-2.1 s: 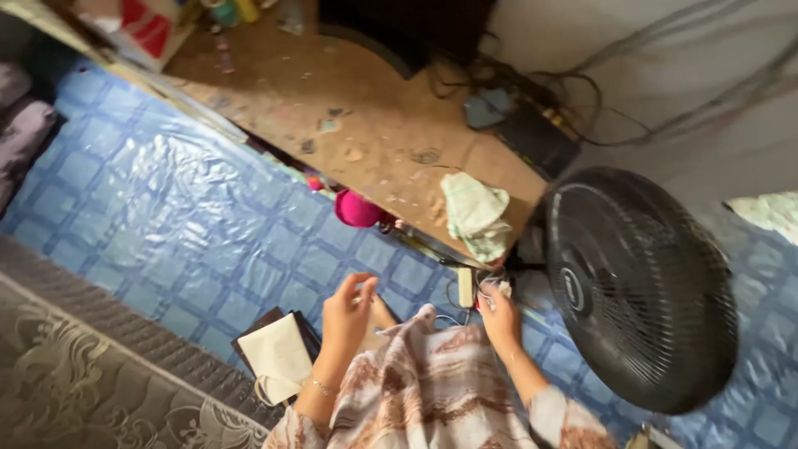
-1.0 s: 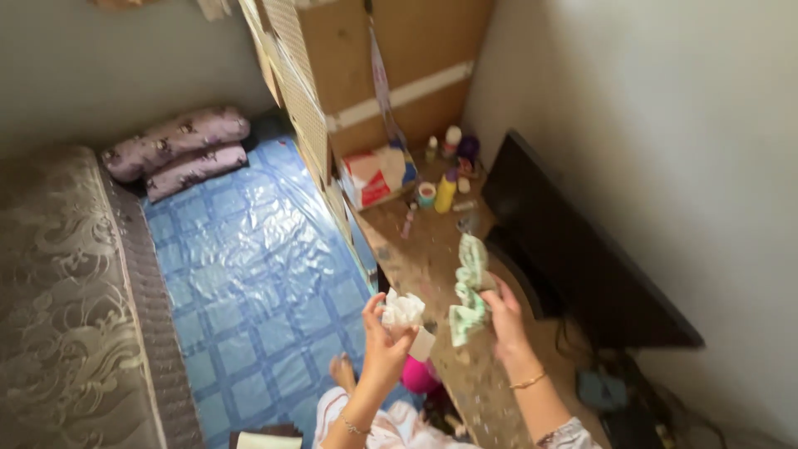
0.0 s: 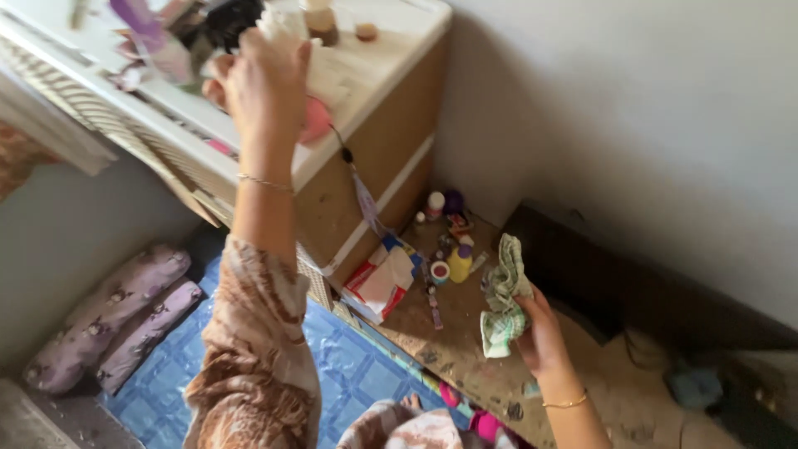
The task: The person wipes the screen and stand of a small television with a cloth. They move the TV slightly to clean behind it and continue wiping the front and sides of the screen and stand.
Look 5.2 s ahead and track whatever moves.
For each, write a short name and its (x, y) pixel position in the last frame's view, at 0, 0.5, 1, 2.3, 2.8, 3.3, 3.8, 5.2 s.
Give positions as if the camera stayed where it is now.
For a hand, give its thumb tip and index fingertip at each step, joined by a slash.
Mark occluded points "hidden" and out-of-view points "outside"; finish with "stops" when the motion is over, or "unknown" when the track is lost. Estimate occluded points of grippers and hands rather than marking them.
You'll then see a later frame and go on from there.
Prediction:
light green cloth: (503, 297) (536, 331) (598, 364) (590, 353) (588, 361) (568, 396) (558, 394) (544, 418)
small black television: (636, 293) (636, 293) (636, 293) (595, 296) (591, 306) (565, 334) (563, 333) (538, 356)
left hand: (307, 47)/(259, 42) (338, 133)/(319, 109) (518, 326)/(523, 305) (521, 297)/(527, 274) (516, 310)/(522, 282) (504, 328)/(509, 301) (497, 333)/(504, 304) (482, 333)/(484, 322)
right hand: (518, 296)/(511, 276) (552, 336)/(545, 317) (607, 369)/(620, 358) (583, 338)/(621, 327) (581, 346)/(618, 335) (566, 369)/(600, 366) (554, 383)/(590, 382) (561, 391)/(572, 386)

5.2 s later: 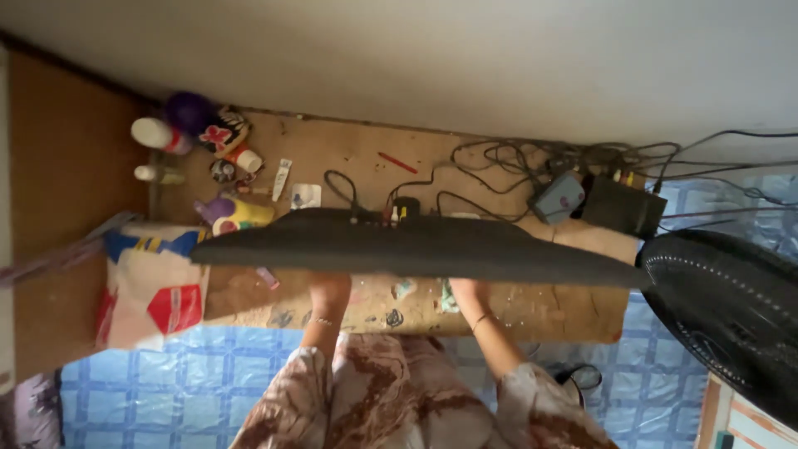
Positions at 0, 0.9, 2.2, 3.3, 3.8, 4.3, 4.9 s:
light green cloth: (449, 296) (370, 252) (400, 252) (536, 263) (196, 227) (561, 265) (232, 241)
small black television: (411, 247) (382, 258) stops
left hand: (344, 263)/(339, 251) (180, 252)/(161, 215) (198, 252)/(194, 217) (193, 251)/(201, 214) (189, 232)/(228, 215) (156, 252)/(197, 207) (193, 245)/(205, 205)
right hand: (450, 266)/(459, 253) (360, 266)/(370, 243) (401, 262)/(420, 259) (524, 260)/(541, 258) (198, 256)/(207, 232) (550, 274)/(565, 263) (238, 273)/(237, 240)

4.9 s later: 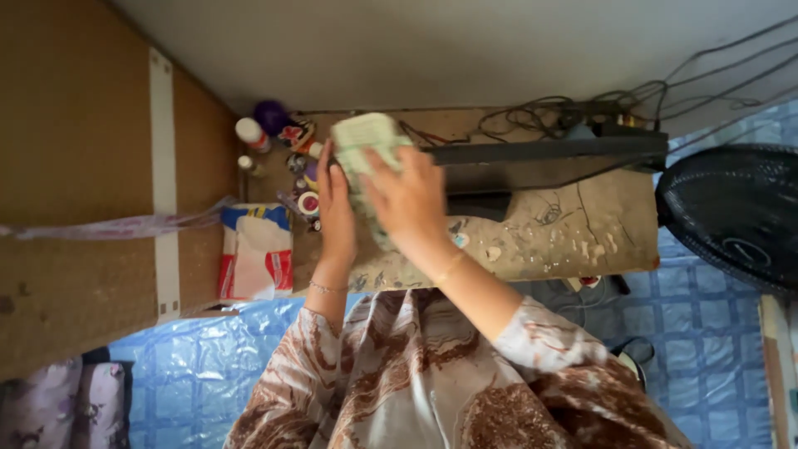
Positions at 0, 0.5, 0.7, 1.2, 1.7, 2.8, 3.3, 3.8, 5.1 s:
light green cloth: (367, 152) (643, 146) (445, 144) (572, 137) (414, 137) (417, 142) (583, 142) (436, 142) (546, 150)
left hand: (331, 167)/(327, 143) (331, 167)/(325, 140) (335, 162)/(330, 136) (323, 163)/(332, 139) (332, 161)/(340, 138) (329, 163)/(334, 143) (331, 160)/(341, 141) (329, 162)/(335, 139) (371, 168)/(372, 147)
right hand: (372, 182)/(372, 149) (645, 141)/(661, 132) (435, 168)/(446, 139) (560, 157)/(586, 138) (418, 165)/(431, 142) (401, 169)/(418, 143) (572, 160)/(589, 134) (421, 175)/(430, 142) (538, 170)/(550, 145)

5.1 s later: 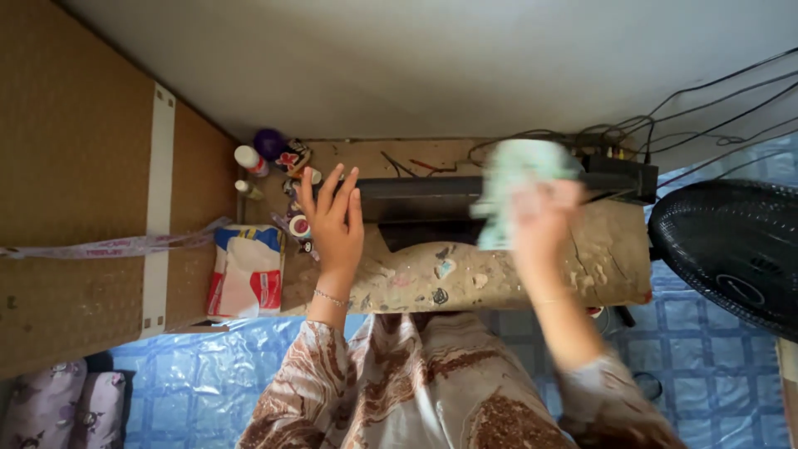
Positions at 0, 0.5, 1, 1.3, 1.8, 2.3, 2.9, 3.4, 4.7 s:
light green cloth: (521, 178) (452, 176) (555, 172) (582, 165) (472, 172) (474, 177) (592, 179) (419, 176) (560, 188)
left hand: (355, 193)/(356, 174) (360, 192)/(361, 175) (357, 189)/(357, 168) (361, 186)/(362, 165) (330, 182)/(315, 153) (327, 186)/(337, 163) (325, 186)/(334, 163) (329, 183)/(333, 159) (601, 206)/(614, 171)
right hand: (515, 197)/(525, 173) (452, 185)/(462, 192) (550, 191)/(561, 165) (571, 181)/(585, 155) (471, 207)/(470, 175) (467, 194)/(494, 181) (592, 187)/(598, 175) (417, 188)/(424, 176) (648, 181)/(646, 158)

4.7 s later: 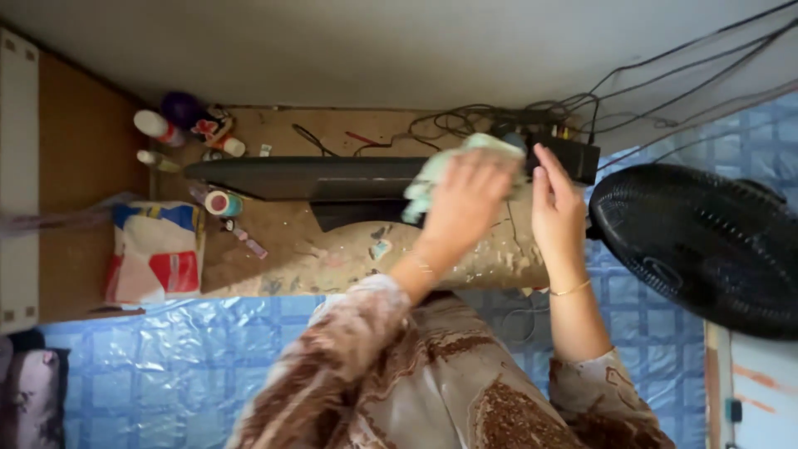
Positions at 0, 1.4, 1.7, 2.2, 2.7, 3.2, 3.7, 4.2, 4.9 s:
light green cloth: (455, 170) (327, 167) (326, 166) (417, 162) (364, 163) (386, 166) (389, 161) (355, 162) (469, 173)
left hand: (493, 192)/(507, 157) (339, 170)/(338, 161) (349, 162)/(344, 152) (442, 172)/(437, 153) (386, 163)/(382, 152) (404, 166)/(404, 165) (412, 165)/(409, 157) (374, 167)/(380, 162) (510, 194)/(513, 179)
right hand: (540, 170)/(542, 146) (539, 171)/(534, 151) (537, 170)/(531, 149) (548, 161)/(531, 153) (546, 166)/(530, 156) (543, 165)/(528, 157) (545, 162)/(530, 153) (544, 160)/(527, 150) (566, 184)/(587, 157)

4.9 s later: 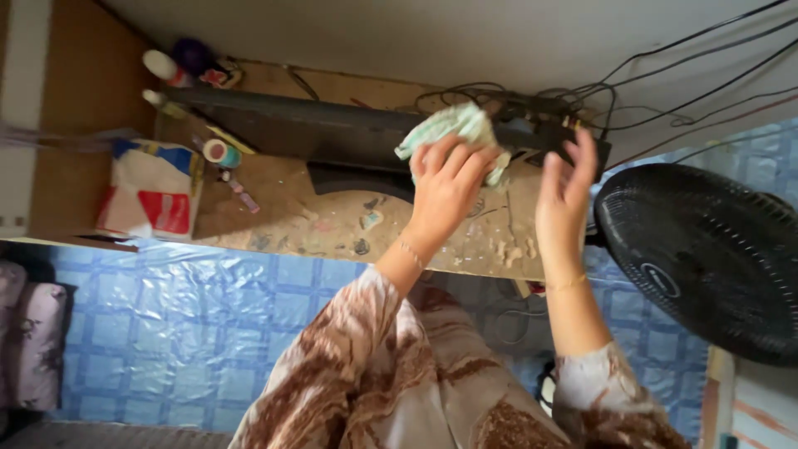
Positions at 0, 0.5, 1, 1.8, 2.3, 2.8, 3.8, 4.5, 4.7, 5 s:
light green cloth: (451, 135) (447, 239) (437, 198) (407, 166) (449, 171) (387, 159) (449, 192) (392, 161) (371, 155) (366, 162)
left hand: (491, 162)/(495, 146) (408, 240)/(409, 228) (347, 202)/(342, 185) (354, 190)/(341, 166) (354, 191)/(339, 167) (346, 184)/(335, 163) (330, 159)/(331, 145) (320, 163)/(323, 140) (320, 162)/(323, 142) (326, 158)/(324, 141)
right hand: (552, 161)/(579, 136) (450, 248)/(460, 229) (424, 207)/(423, 192) (385, 174)/(387, 156) (419, 166)/(422, 149) (373, 168)/(362, 154) (421, 180)/(422, 170) (361, 163)/(363, 147) (337, 158)/(333, 143) (356, 174)/(353, 158)

